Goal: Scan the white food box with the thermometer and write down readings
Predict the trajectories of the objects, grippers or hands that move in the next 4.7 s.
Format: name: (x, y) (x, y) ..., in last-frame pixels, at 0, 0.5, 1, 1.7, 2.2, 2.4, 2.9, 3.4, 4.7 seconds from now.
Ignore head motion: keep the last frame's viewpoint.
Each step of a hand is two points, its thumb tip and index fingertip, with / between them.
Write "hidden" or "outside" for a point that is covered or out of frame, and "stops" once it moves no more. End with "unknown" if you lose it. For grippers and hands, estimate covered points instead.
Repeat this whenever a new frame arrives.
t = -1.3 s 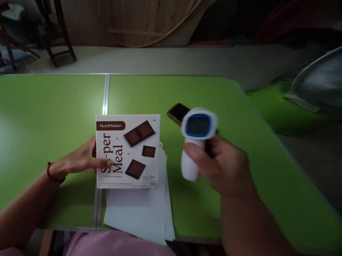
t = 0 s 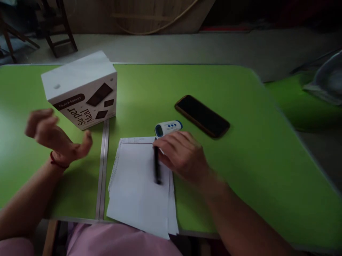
black pen: (157, 162) (182, 152) (180, 150) (177, 151) (179, 151) (178, 151) (179, 151) (179, 151) (182, 151)
right hand: (157, 146)/(152, 148) (149, 145)/(151, 144) (151, 141)/(153, 145) (150, 142)/(151, 146) (151, 142)/(153, 145) (150, 142)/(152, 145) (151, 142)/(153, 146) stops

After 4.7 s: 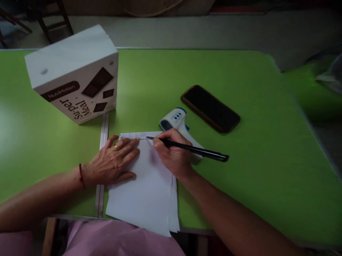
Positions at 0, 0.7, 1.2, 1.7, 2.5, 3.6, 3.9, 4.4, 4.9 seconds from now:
white Super Meal food box: (77, 74) (77, 74) (77, 74) (77, 77) (139, 137) (130, 135) (130, 135) (130, 135) (135, 136)
white and blue infrared thermometer: (178, 126) (178, 126) (178, 126) (178, 126) (181, 128) hidden hidden (165, 174) (170, 137)
black pen: (188, 148) (187, 148) (185, 155) (159, 150) stops
left hand: (138, 176)/(138, 152) (138, 177)/(138, 152) (139, 174)/(139, 152) (78, 107)/(59, 82) (122, 160)/(124, 131) (121, 163)/(120, 139) (120, 162)/(120, 138) (121, 163)/(118, 140) (120, 162)/(118, 137)
right hand: (156, 137)/(158, 142) (156, 137)/(157, 142) (157, 138)/(154, 136) (169, 138)/(159, 126) (166, 138)/(174, 123) (152, 177)/(143, 163) (155, 177)/(143, 158) (156, 176)/(142, 162) unknown

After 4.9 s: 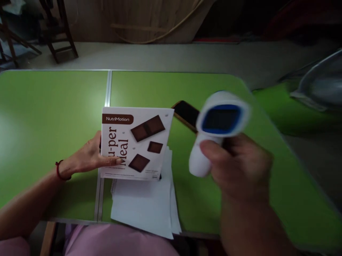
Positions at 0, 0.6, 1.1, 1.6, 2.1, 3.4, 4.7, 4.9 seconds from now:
white Super Meal food box: (135, 143) (116, 116) (89, 96) stops
white and blue infrared thermometer: (162, 144) (165, 136) (169, 135) stops
black pen: (157, 157) (157, 157) (156, 142) (170, 150) (188, 160) (179, 157) stops
left hand: (123, 163)/(121, 144) (114, 144)/(111, 126) (91, 124)/(70, 101) (131, 164)/(136, 155) (134, 170)/(136, 155) stops

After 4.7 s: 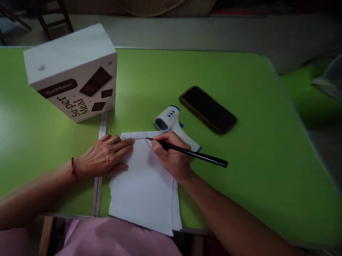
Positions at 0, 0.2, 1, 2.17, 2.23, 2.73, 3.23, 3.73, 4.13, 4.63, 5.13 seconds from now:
white Super Meal food box: (76, 73) (76, 73) (76, 73) (76, 73) (76, 73) (76, 73) (75, 76) (120, 106) (134, 137) (129, 138) (126, 137)
white and blue infrared thermometer: (173, 124) (173, 124) (173, 124) (173, 124) (173, 124) (173, 124) (173, 124) (173, 124) (173, 124) (252, 135) (166, 159)
black pen: (187, 151) (185, 151) (190, 151) (188, 150) (189, 150) (173, 162) (152, 156) (156, 181) (156, 181) (156, 181) hidden
left hand: (130, 165)/(132, 148) (130, 165)/(132, 148) (129, 165)/(131, 148) (129, 165)/(131, 147) (129, 165)/(131, 148) (125, 161)/(130, 147) (85, 112)/(76, 92) (106, 142)/(106, 122) (115, 163)/(115, 138) (114, 162)/(113, 137) (113, 162)/(109, 140)
right hand: (154, 140)/(155, 143) (154, 140)/(155, 143) (157, 139)/(157, 142) (156, 140)/(156, 143) (156, 140)/(156, 143) (158, 141)/(151, 136) (150, 152)/(147, 136) (146, 162)/(148, 137) (171, 136)/(178, 126) (215, 160)/(192, 138) (153, 175)/(149, 175)

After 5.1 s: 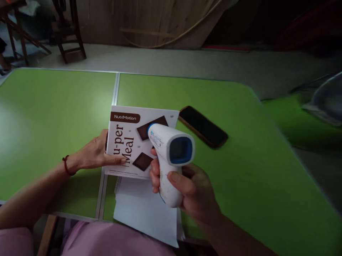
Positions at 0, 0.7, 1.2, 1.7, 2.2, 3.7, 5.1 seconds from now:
white Super Meal food box: (138, 142) (139, 142) (139, 142) (141, 141) (143, 140) (110, 96) (110, 96)
white and blue infrared thermometer: (170, 159) (170, 157) (170, 159) (172, 160) (193, 138) (188, 141) (188, 141)
black pen: hidden hidden hidden hidden hidden (154, 160) (189, 155)
right hand: (160, 170)/(157, 173) (159, 171)/(151, 168) (159, 171)/(152, 177) (163, 176)/(157, 181) (181, 142)/(192, 146) (168, 153)/(159, 155) (160, 144)/(160, 143)

